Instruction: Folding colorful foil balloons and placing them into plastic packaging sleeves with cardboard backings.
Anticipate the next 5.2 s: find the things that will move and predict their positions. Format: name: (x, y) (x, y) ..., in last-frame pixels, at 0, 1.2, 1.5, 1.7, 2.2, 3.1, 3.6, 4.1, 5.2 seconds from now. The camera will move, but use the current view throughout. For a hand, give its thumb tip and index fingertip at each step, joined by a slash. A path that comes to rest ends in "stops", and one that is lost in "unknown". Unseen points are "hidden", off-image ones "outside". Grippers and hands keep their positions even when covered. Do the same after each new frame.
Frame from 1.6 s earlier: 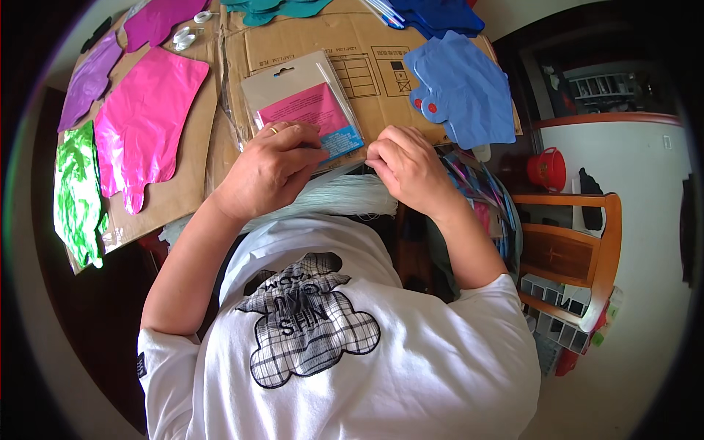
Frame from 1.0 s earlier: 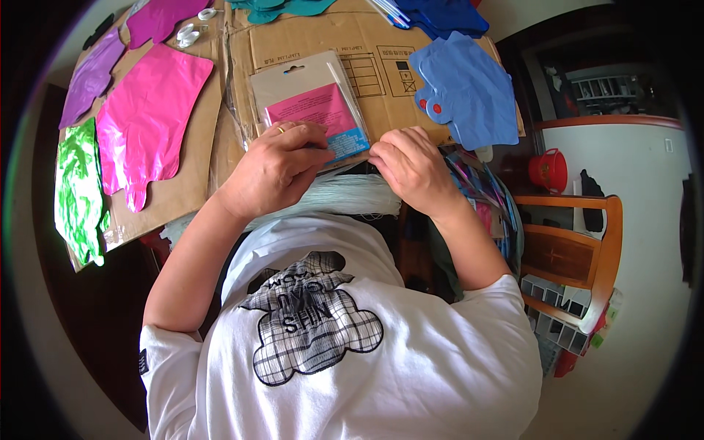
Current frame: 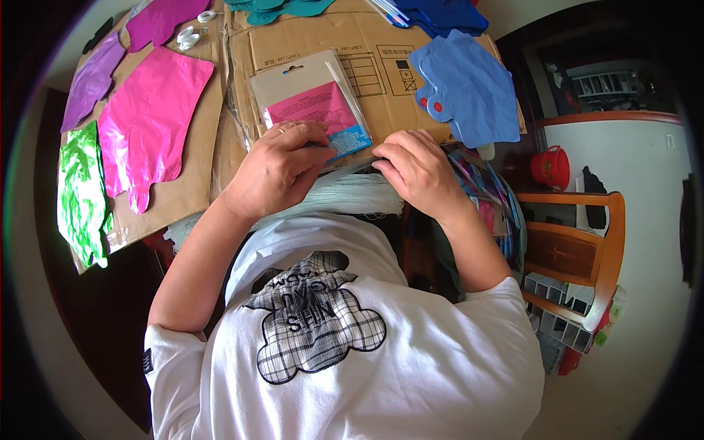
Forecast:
clear plastic balloon package with cardboard backing: (311, 110) (310, 109) (311, 109) (313, 108) (312, 110) (311, 111) (308, 114) (306, 116) (306, 124)
thin clear adhesive liner strip: (347, 170) (348, 170) (348, 172) hidden hidden (326, 254) hidden hidden hidden
left hand: (317, 163)/(330, 154) (317, 163)/(328, 155) (317, 163)/(328, 155) (317, 163)/(328, 155) (316, 165)/(329, 156) (318, 164)/(330, 154) (311, 163)/(318, 156) (304, 172)/(312, 166) (285, 183)/(278, 175)
right hand: (381, 164)/(385, 154) (382, 164)/(387, 159) (383, 166)/(386, 160) (378, 180)/(381, 177) (374, 182)/(383, 168) (358, 283)/(358, 278) (342, 133)/(350, 118) (331, 144)/(339, 124) (354, 166)/(359, 151)

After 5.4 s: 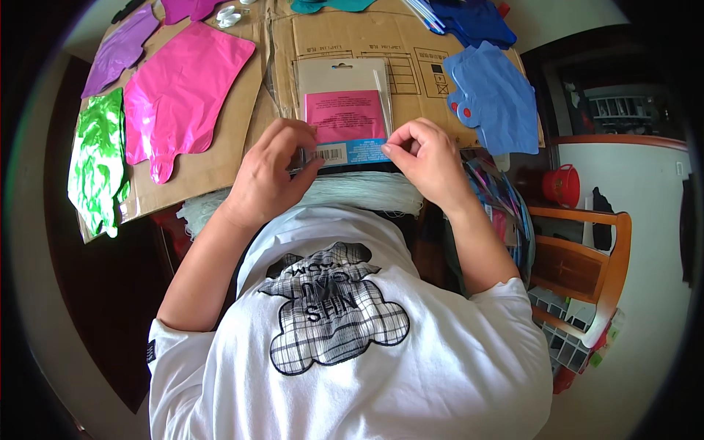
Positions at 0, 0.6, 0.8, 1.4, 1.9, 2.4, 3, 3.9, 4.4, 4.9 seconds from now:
clear plastic balloon package with cardboard backing: (344, 112) (348, 102) (342, 104) (358, 120) hidden hidden hidden hidden hidden hidden
pink foil balloon: (184, 92) (184, 92) (184, 92) (184, 92) (184, 92) (184, 92) (188, 84) (153, 72) (99, 41) (315, 87)
left hand: (315, 162)/(313, 145) (352, 169)/(377, 129) (340, 168)/(374, 132) (347, 182)/(378, 160) (302, 202)/(329, 194) (196, 160)/(201, 143) (202, 105)/(188, 100) (111, 93)/(126, 83) (103, 98)/(108, 89) (309, 126)/(307, 109)
right hand: (389, 148)/(397, 142) (391, 148)/(401, 131) (389, 149)/(401, 133) (384, 174)/(374, 186) (497, 257)/(494, 256) (516, 247)/(511, 248) (354, 186)/(349, 184) (222, 117)/(227, 102) (203, 77)/(222, 71) (380, 68)/(375, 72)

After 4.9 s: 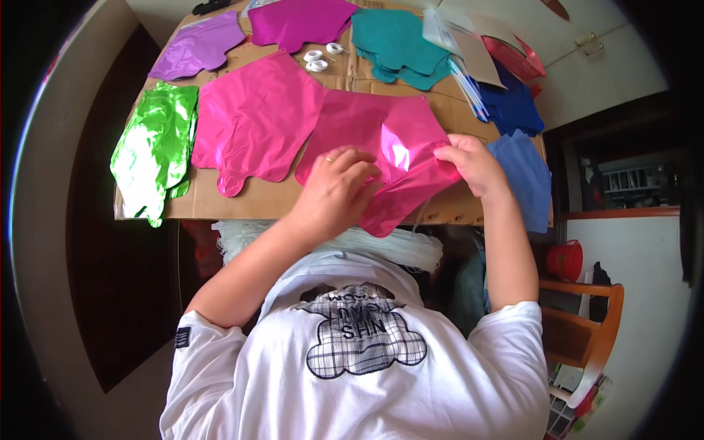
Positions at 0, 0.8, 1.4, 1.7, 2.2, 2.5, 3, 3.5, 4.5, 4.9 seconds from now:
pink foil balloon: (380, 152) (380, 145) (380, 145) (387, 140) (392, 144) (390, 146) (313, 143) (313, 143) (313, 143) hidden
green foil balloon: (154, 148) (154, 148) (154, 148) (154, 148) (154, 148) (154, 148) (155, 144) (83, 156) (404, 145) (404, 146)
left hand: (374, 187)/(376, 173) (415, 270)/(425, 239) (307, 195)/(306, 176) (302, 208)/(303, 187) (347, 181)/(351, 168) (254, 143)/(253, 132) (167, 142)/(164, 144) (75, 171)/(75, 163) (311, 175)/(313, 167) (231, 118)/(227, 114)
right hand: (435, 148)/(429, 150) (465, 202)/(436, 231) (428, 166)/(432, 165) (394, 168)/(411, 136) (413, 171)/(420, 136) (419, 163)/(425, 135) (284, 130)/(294, 125) (187, 161)/(184, 148) (440, 115)/(439, 116) (449, 120)/(452, 115)

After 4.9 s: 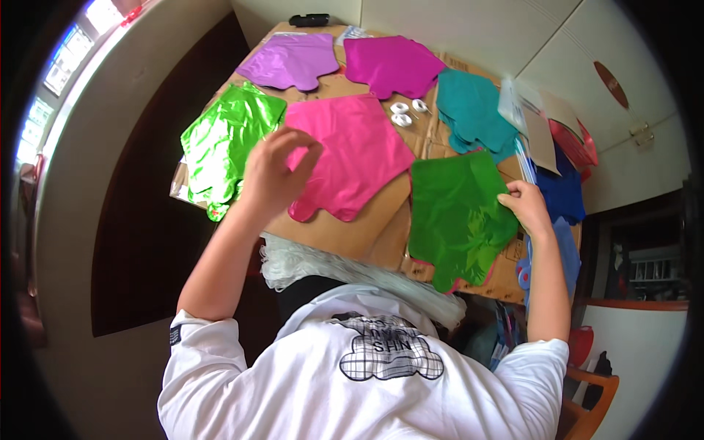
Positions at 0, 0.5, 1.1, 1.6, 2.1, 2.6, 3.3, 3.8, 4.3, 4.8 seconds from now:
green foil balloon: (460, 217) (435, 247) (435, 247) (435, 247) (435, 247) (435, 247) (435, 247) (435, 247) (435, 247) hidden
light purple foil balloon: (289, 60) (289, 60) (288, 61) (294, 54) (453, 19) (478, 201) (478, 211) (473, 209) (471, 207) (447, 192)
left hand: (317, 151)/(313, 146) (255, 75)/(250, 77) (261, 90)/(254, 88) (270, 86)/(265, 76) (264, 89)/(254, 80) (294, 80)/(290, 69) (408, 209)/(414, 195) (419, 217)/(420, 207) (420, 217)/(422, 204) (402, 183)/(403, 173)
right hand: (502, 196)/(505, 191) (365, 74)/(371, 75) (275, 86)/(288, 75) (316, 35)/(313, 37) (491, 19)/(477, 15) (458, 227)/(463, 230) (442, 221)/(448, 224) (442, 224)/(451, 226) (439, 229)/(450, 229) (397, 79)/(410, 81)

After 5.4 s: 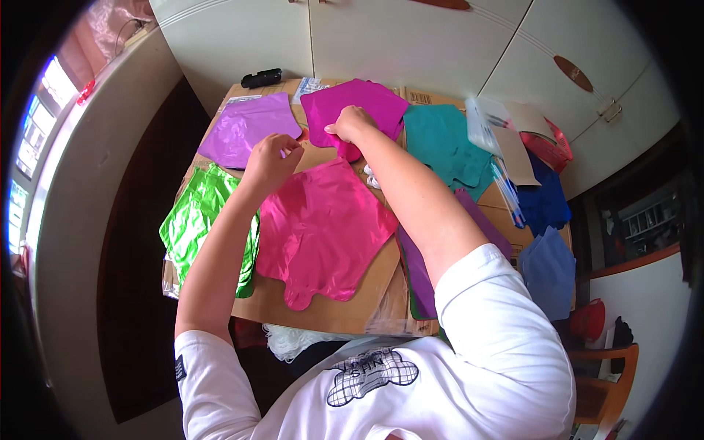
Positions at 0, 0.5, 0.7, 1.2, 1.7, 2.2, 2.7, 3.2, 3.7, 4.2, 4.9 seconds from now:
magenta foil balloon: (352, 110) (355, 108) (351, 106) (405, 92) (514, 143) (511, 257) (474, 272) (463, 272) stops
left hand: (299, 150)/(295, 148) (309, 134)/(308, 128) (315, 131)/(316, 123) (328, 137)/(321, 128) (369, 124)/(357, 113) (476, 185)/(483, 193) (424, 253)/(409, 255) (418, 266)/(388, 258) (404, 199)/(385, 195) (394, 153)/(388, 146) (408, 149)/(408, 141)
right hand: (323, 130)/(344, 118) (334, 126)/(343, 124) (332, 126)/(338, 126) (430, 83)/(419, 81) (510, 117)/(500, 113) (529, 203)/(517, 200) (504, 246)/(503, 244) (491, 249)/(500, 247) (430, 144)/(441, 145) (411, 146)/(426, 146) (444, 124)/(445, 128)

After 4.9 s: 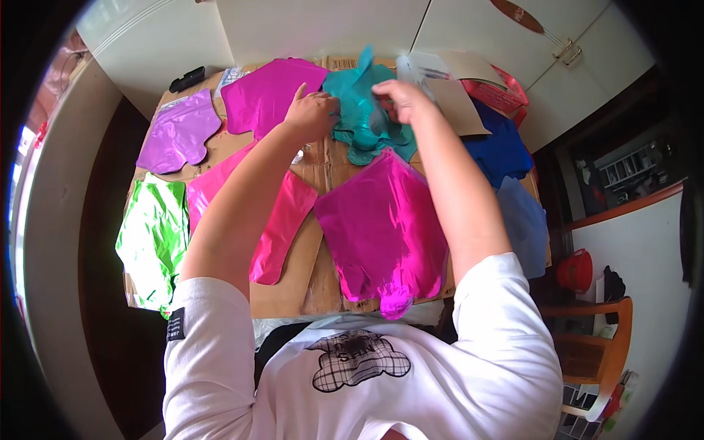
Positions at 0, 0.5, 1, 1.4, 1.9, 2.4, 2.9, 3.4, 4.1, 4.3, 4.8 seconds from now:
teal foil balloon: (363, 97) (459, 78) (381, 114) (493, 84) (535, 154) (425, 201) (393, 236) stops
teal foil balloon: hidden hidden (364, 92) (380, 79) (356, 93) (358, 91) (355, 97) (354, 84) (370, 88) (374, 92) (370, 97)
left hand: (334, 118)/(334, 110) (339, 113)/(335, 104) (382, 95)/(379, 99) (359, 79)/(351, 84) (331, 93)/(312, 77) (330, 96)/(290, 53) (326, 103)/(306, 82) (320, 92)/(321, 91) (335, 72)/(337, 72) (342, 70)/(346, 69) (321, 82)/(305, 72)
right hand: (371, 86)/(373, 89) (481, 57)/(464, 49) (407, 116)/(408, 116) (540, 97)/(531, 82) (594, 162)/(581, 144) (433, 237)/(440, 233) (378, 212)/(394, 212) (379, 88)/(383, 86) (411, 83)/(408, 77) (413, 72)/(399, 67) (420, 81)/(420, 64)

